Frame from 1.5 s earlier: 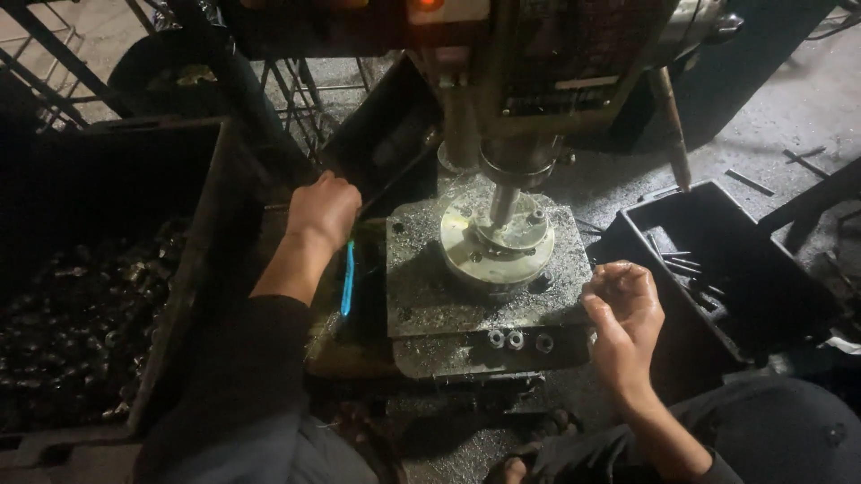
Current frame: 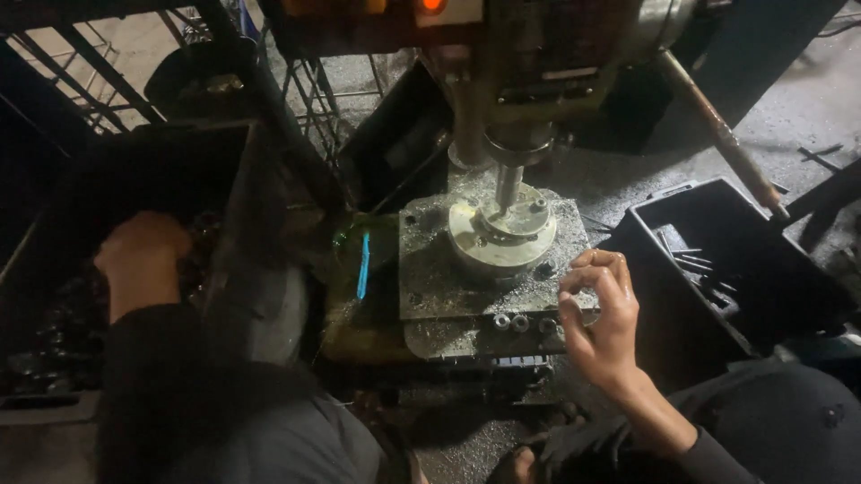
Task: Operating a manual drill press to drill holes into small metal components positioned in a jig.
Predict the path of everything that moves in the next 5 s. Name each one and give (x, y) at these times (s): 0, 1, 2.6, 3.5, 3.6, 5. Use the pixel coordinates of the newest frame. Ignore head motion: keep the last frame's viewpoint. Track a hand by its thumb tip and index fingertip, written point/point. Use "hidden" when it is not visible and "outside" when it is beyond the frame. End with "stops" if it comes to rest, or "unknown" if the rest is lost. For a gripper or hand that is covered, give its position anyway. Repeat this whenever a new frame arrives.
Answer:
small dark metal component: hidden (194, 189) (474, 206) (488, 210) (491, 212) hidden
left hand: (173, 230)/(150, 230) (192, 184)/(194, 184) (453, 231)/(473, 210) (506, 227)/(494, 211) (500, 226)/(489, 218) (674, 394)/(714, 370)
right hand: (570, 295)/(566, 290) (545, 297)/(540, 278) (560, 313)/(530, 280) (530, 299)/(534, 271) (539, 294)/(538, 275) (574, 449)/(593, 400)

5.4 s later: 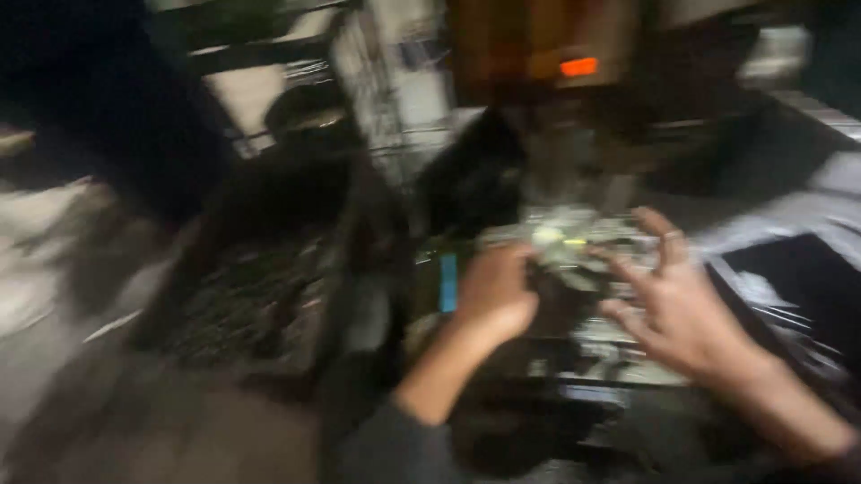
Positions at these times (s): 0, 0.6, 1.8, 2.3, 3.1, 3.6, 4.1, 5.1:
blue toothbrush: (448, 281) (448, 281) (448, 281) (448, 281) (448, 281) (444, 275) (439, 269) (435, 225)
small dark metal component: hidden (564, 253) (589, 228) (580, 229) (565, 230) (480, 208) hidden hidden
left hand: (514, 296)/(537, 256) (550, 265)/(575, 248) (574, 235)/(591, 210) unknown
right hand: (603, 306)/(592, 250) (686, 285)/(675, 277) (664, 312)/(661, 300) unknown

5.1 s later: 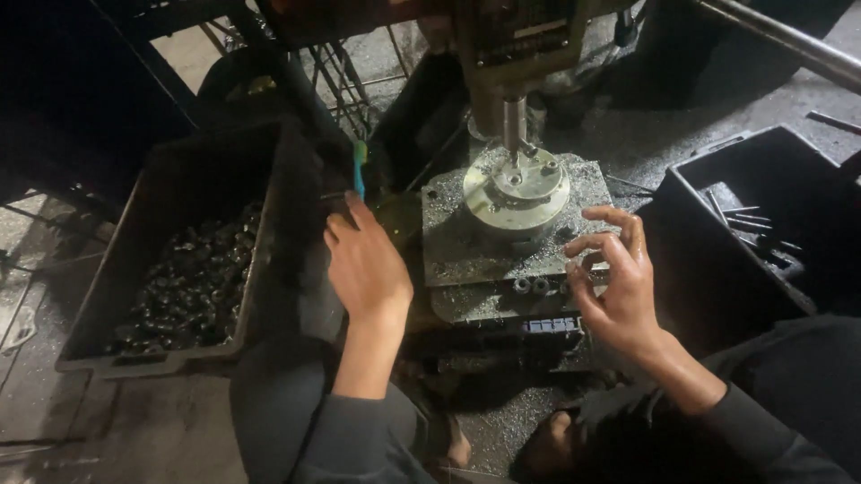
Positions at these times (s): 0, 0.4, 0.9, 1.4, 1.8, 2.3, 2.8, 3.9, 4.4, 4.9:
blue toothbrush: (359, 179) (377, 217) (459, 222) (488, 219) (494, 216) (399, 209) (388, 218) (390, 237) stops
drill press feed handle with red knob: (783, 36) (783, 36) (783, 36) (662, 73) outside (721, 39) (715, 81) (654, 69) stops
left hand: (369, 241)/(349, 201) (385, 249)/(369, 229) (447, 270)/(464, 224) (474, 261)/(499, 209) (477, 250)/(487, 208) (394, 261)/(382, 213) (395, 243)/(373, 217) (239, 212)/(193, 223) (232, 229)/(208, 244) (230, 254)/(200, 257)
right hand: (572, 261)/(572, 254) (608, 232)/(614, 217) outside unknown

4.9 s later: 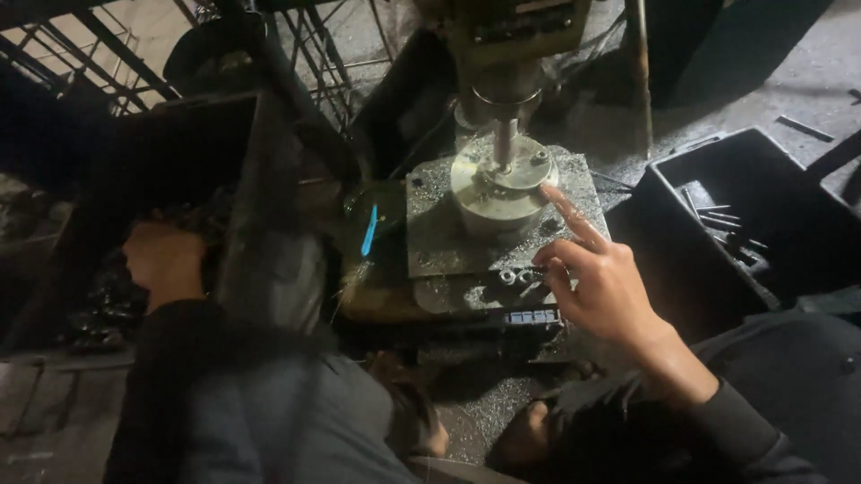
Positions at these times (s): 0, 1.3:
left hand: (198, 244)/(163, 246) (188, 144)/(190, 137)

